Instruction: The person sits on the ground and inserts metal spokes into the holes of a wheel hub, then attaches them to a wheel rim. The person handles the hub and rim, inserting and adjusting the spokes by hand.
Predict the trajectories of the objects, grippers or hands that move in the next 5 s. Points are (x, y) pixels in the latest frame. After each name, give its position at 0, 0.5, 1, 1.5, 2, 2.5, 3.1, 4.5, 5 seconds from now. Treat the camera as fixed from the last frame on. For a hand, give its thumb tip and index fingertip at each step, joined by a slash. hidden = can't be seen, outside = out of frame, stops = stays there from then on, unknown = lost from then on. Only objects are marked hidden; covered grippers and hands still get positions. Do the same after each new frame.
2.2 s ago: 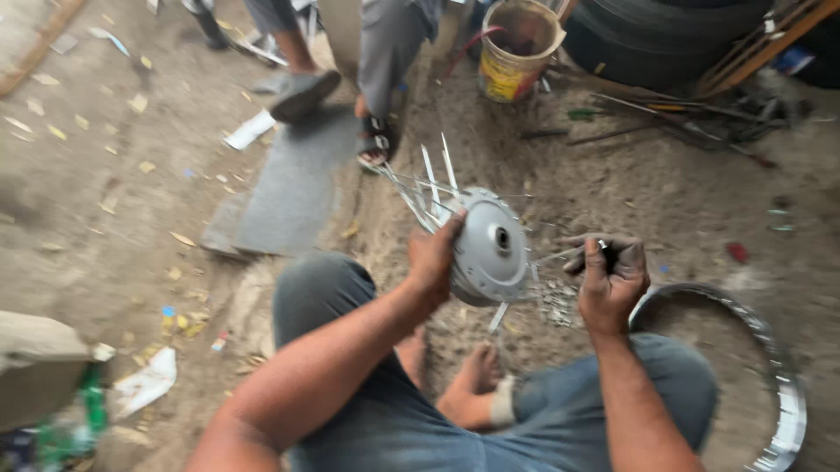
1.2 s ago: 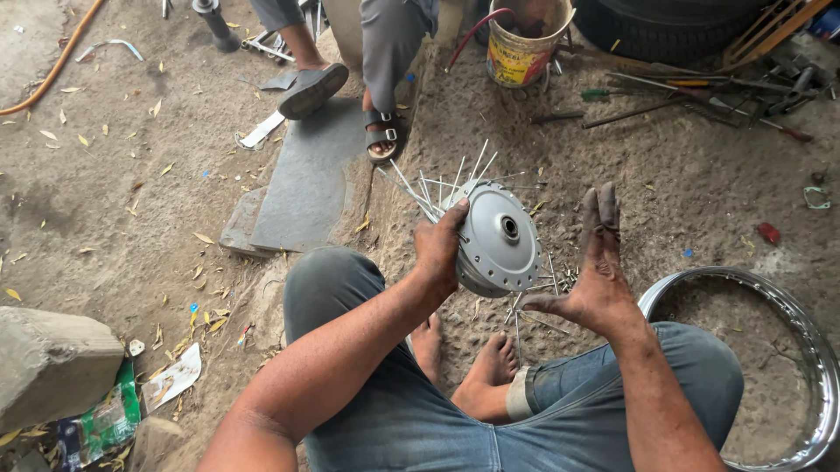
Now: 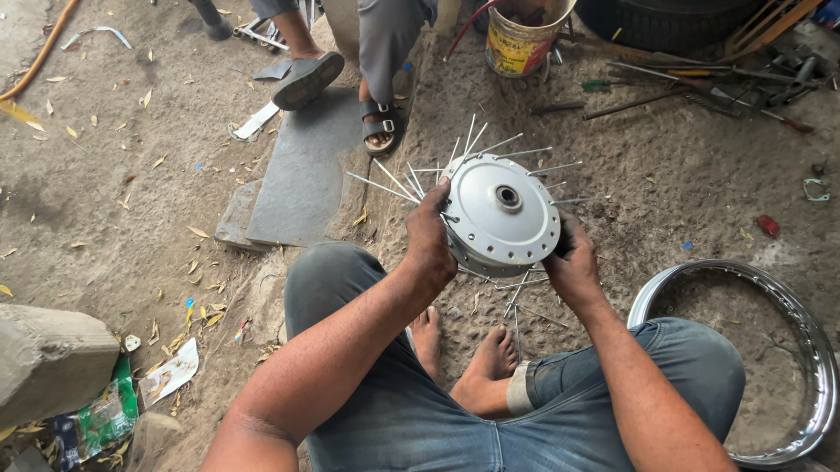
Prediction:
silver wheel hub: (499, 214) (496, 213) (492, 214) (513, 233) (500, 237) (508, 244) (510, 230) (503, 233) (516, 240)
left hand: (441, 186)/(457, 196) (439, 185)/(455, 191) (440, 186)/(454, 199) (456, 196)/(473, 202) (443, 203)/(459, 210) (466, 204)/(477, 217) (455, 200)/(471, 212) (449, 199)/(468, 209) (459, 203)/(477, 212)
right hand: (529, 237)/(540, 211) (529, 243)/(535, 223) (616, 218)/(614, 223) (555, 240)/(568, 217) (535, 239)/(541, 217) (595, 224)/(613, 203) (550, 263)/(553, 241) (576, 230)/(578, 225) (554, 240)/(556, 234)

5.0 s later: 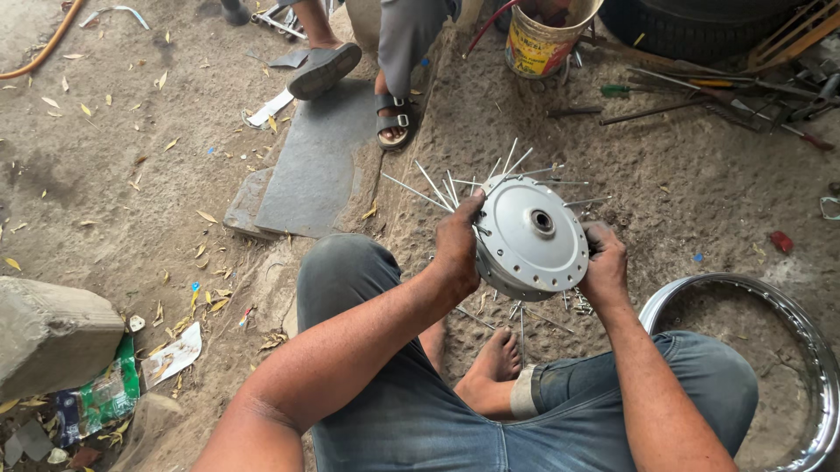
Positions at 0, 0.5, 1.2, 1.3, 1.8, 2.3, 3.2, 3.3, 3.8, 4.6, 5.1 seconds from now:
silver wheel hub: (529, 236) (528, 236) (527, 236) (527, 236) (525, 236) (528, 237) (515, 237) (517, 239) (523, 245) (524, 249) (514, 247)
left hand: (475, 195)/(492, 206) (477, 193)/(494, 210) (477, 194)/(491, 213) (477, 194)/(491, 213) (475, 193)/(492, 206) (474, 193)/(492, 204) (469, 194)/(484, 211) (471, 194)/(486, 208) (475, 195)/(493, 210) (483, 198)/(497, 215) (477, 199)/(475, 221)
right hand: (566, 239)/(569, 233) (560, 245)/(561, 235) (557, 247)/(558, 231) (557, 246)/(557, 230) (557, 247)/(552, 228) (565, 243)/(557, 228) (597, 254)/(601, 247) (565, 257)/(575, 241) (567, 251)/(570, 248) (575, 235)/(575, 230) (642, 233)/(647, 235)

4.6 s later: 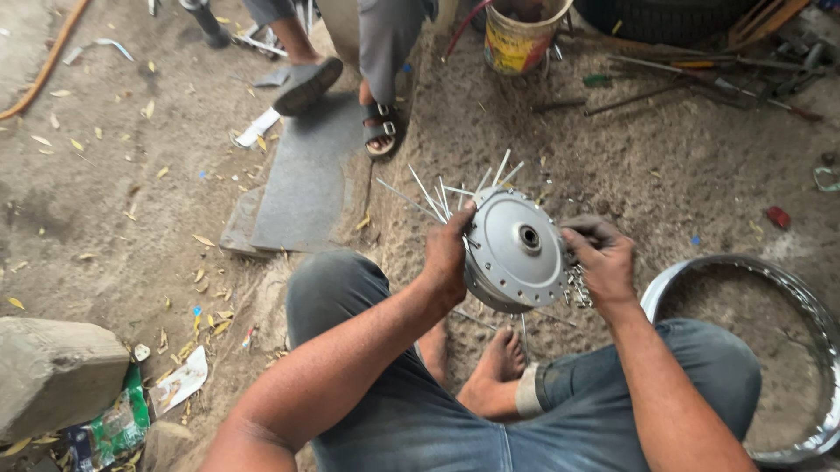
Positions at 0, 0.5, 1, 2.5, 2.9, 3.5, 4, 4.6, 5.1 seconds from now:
silver wheel hub: (514, 250) (505, 248) (526, 252) (517, 252) (527, 262) (526, 270) (521, 267) (519, 272) (521, 260)
thin metal spoke: hidden hidden hidden (569, 204) (617, 200) hidden hidden hidden hidden
thin metal spoke: hidden hidden hidden hidden hidden (568, 223) (603, 223) hidden hidden
left hand: (469, 204)/(485, 218) (463, 205)/(464, 226) (466, 206)/(490, 214) (465, 208)/(484, 221) (477, 213)/(493, 231) (487, 223)/(485, 243) (482, 221)/(487, 242) (480, 225)/(491, 244) (477, 209)/(497, 219)
right hand: (564, 231)/(564, 227) (630, 225)/(635, 226) (568, 242)/(550, 241) (571, 226)/(572, 217) (583, 226)/(588, 223) (563, 228)/(576, 213) (582, 227)/(585, 225) (551, 235)/(559, 221) (568, 230)/(541, 233)

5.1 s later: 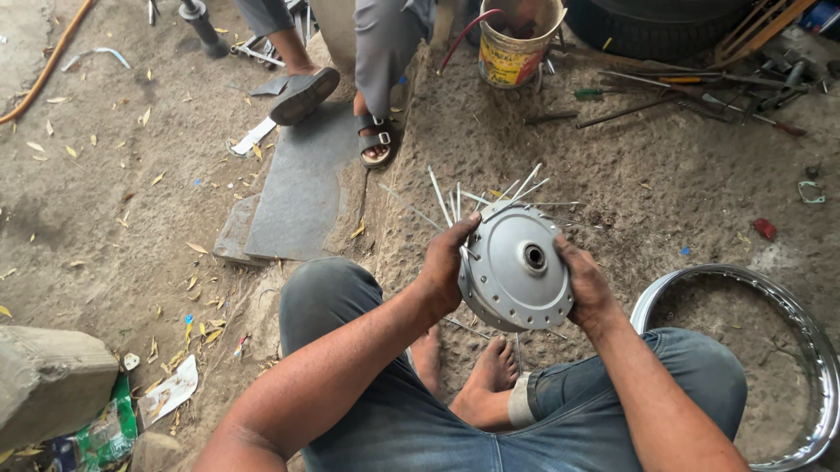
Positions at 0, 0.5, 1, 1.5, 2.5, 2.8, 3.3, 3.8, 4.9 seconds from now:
silver wheel hub: (516, 265) (524, 245) (515, 239) (516, 242) (514, 252) (514, 251) (510, 254) (510, 257) (506, 247)
left hand: (472, 214)/(492, 224) (482, 211)/(487, 220) (460, 204)/(481, 210) (463, 209)/(476, 221) (468, 214)/(481, 230) (467, 214)/(479, 232) (470, 216)/(470, 236) (470, 216)/(475, 230) (465, 216)/(472, 227)
right hand: (562, 236)/(536, 239) (592, 235)/(557, 227) (574, 241)/(567, 221) (565, 242)/(555, 225) (552, 253)/(549, 237) (559, 247)/(555, 239) (650, 232)/(652, 233) (572, 231)/(557, 237) (609, 225)/(642, 202)

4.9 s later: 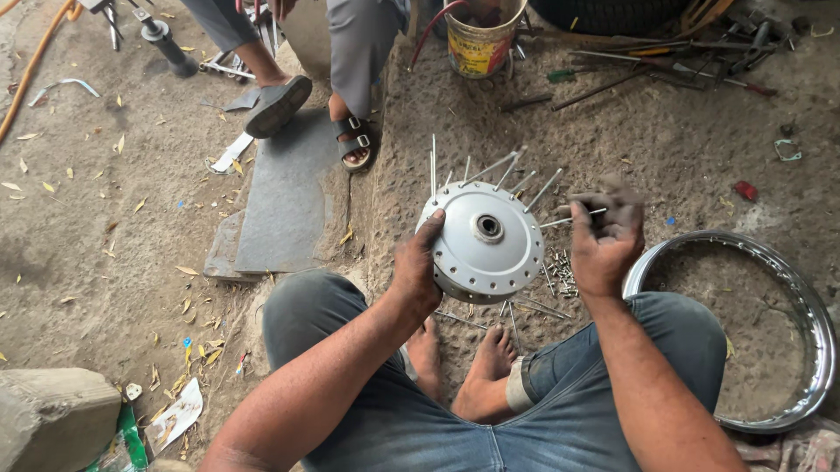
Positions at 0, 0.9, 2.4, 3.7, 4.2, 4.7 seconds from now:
silver wheel hub: (483, 241) (487, 256) (488, 242) (486, 263) (498, 247) (489, 228)
thin metal spoke: (545, 190) (588, 212) hidden hidden hidden hidden
left hand: (437, 216)/(448, 225) (444, 226)/(461, 230) (437, 215)/(453, 226) (454, 226)/(462, 238) (450, 213)/(469, 219) (430, 208)/(456, 206)
right hand: (578, 206)/(606, 180) (574, 216)/(579, 201) (552, 240)/(547, 222) (537, 236)/(540, 223) (545, 223)/(517, 225) (557, 224)/(520, 224)

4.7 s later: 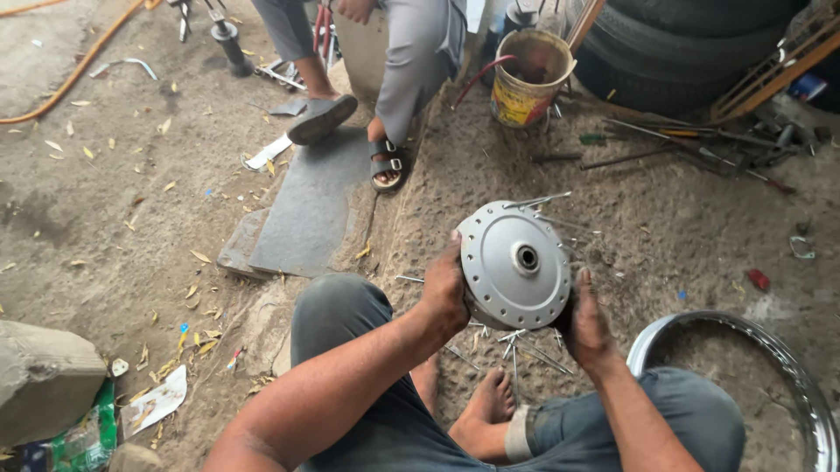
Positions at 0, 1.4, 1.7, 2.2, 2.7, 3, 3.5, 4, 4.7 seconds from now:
silver wheel hub: (513, 265) (501, 272) (495, 270) (527, 272) (525, 266) (512, 277) (474, 314) (435, 338) (434, 306)
thin metal spoke: hidden (573, 273) (610, 280) hidden hidden hidden hidden hidden hidden
left hand: (462, 235)/(485, 238) (445, 239)/(472, 244) (445, 238)/(472, 248) (472, 231)/(504, 238) (505, 239)/(497, 234) (481, 242)/(479, 236) (437, 284)/(424, 279) (504, 315)/(497, 240) (521, 310)/(496, 247)
right hand: (579, 272)/(542, 267) (586, 274)/(584, 268) (617, 281)/(619, 277) (579, 256)/(549, 247) (590, 252)/(555, 243) (576, 271)/(544, 266) (527, 308)/(522, 303) (494, 322)/(494, 322) (567, 289)/(566, 269)

